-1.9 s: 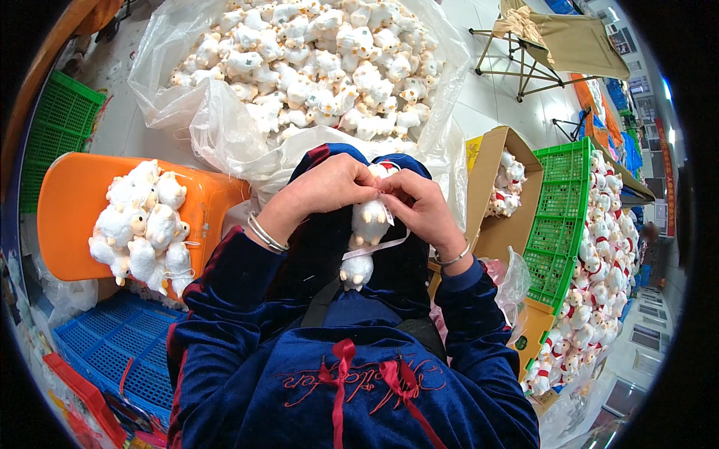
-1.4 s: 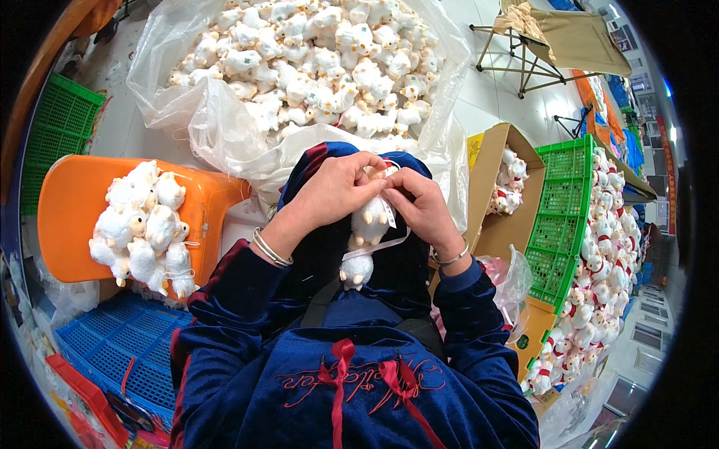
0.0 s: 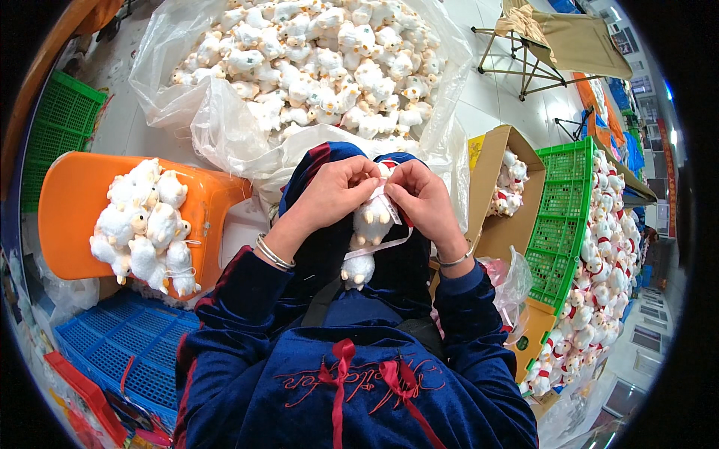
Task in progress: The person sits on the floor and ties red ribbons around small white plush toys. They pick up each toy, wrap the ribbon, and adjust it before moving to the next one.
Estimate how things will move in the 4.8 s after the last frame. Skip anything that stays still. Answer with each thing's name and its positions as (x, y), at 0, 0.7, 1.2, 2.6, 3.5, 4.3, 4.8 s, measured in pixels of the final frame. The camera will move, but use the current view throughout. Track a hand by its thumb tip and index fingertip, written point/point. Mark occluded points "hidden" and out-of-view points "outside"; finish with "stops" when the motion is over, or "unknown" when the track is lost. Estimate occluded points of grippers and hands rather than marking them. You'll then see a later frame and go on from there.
right hand: (387, 186)/(386, 185) (387, 190)/(386, 186) (391, 208)/(391, 199) (384, 193)/(384, 188) (384, 190)/(385, 185) (390, 193)/(389, 190) (389, 195)/(390, 190)

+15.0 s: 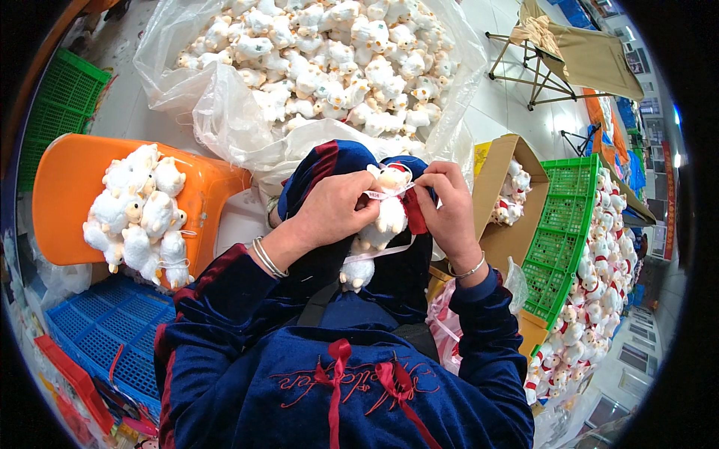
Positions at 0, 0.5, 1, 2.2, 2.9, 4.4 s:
pale pink printed ribbon: (391, 193) (391, 197) (393, 196) (393, 196) (391, 199) (392, 208)
left hand: (374, 204)/(371, 194) (379, 207)/(379, 195) (375, 199)/(376, 194) (382, 201)/(381, 194) (383, 211)/(380, 208) (387, 197)/(364, 210)
right hand: (417, 190)/(422, 185) (427, 186)/(422, 182) (412, 199)/(414, 195) (406, 205)/(404, 192) (403, 193)/(407, 199) (394, 232)/(387, 218)

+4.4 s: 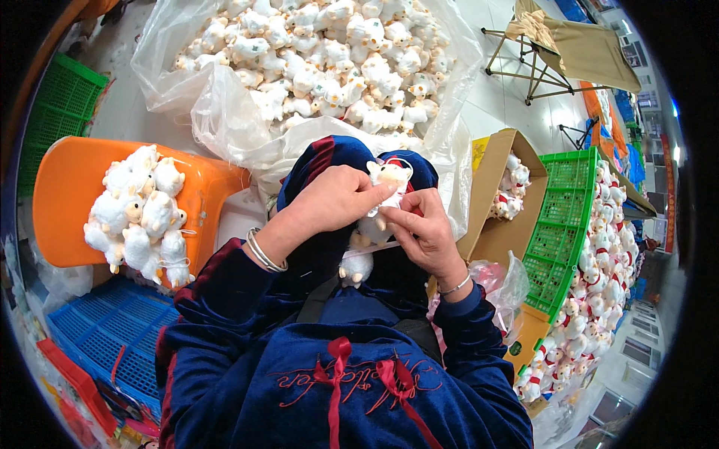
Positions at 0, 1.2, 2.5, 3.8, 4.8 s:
pale pink printed ribbon: (389, 202) (397, 205) (403, 210) (397, 204) (393, 196)
left hand: (384, 191)/(361, 205) (380, 216)/(368, 215) (387, 224)/(373, 229) (386, 200)/(373, 206) (385, 193)/(371, 201)
right hand: (392, 226)/(384, 212) (408, 194)/(403, 204) (415, 205)/(414, 207) (405, 210)/(403, 197) (401, 197)/(398, 195)

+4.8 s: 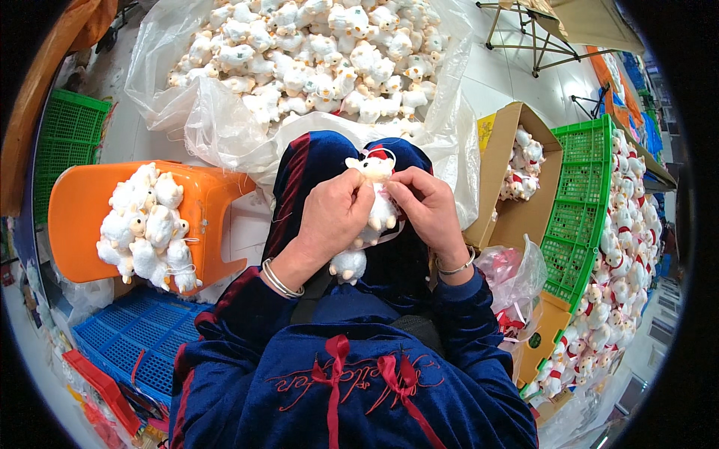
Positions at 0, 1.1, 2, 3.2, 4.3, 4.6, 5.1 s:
left hand: (370, 185)/(357, 195) (347, 194)/(360, 174) (365, 193)/(365, 193) (364, 193)/(364, 189) (371, 213)/(357, 219) (357, 203)/(343, 202) (367, 189)/(360, 196)
right hand: (389, 187)/(387, 186) (408, 175)/(401, 176) (377, 190)/(381, 185) (377, 193)/(376, 183) (376, 170)/(376, 176) (402, 166)/(395, 183) (390, 178)/(392, 179)

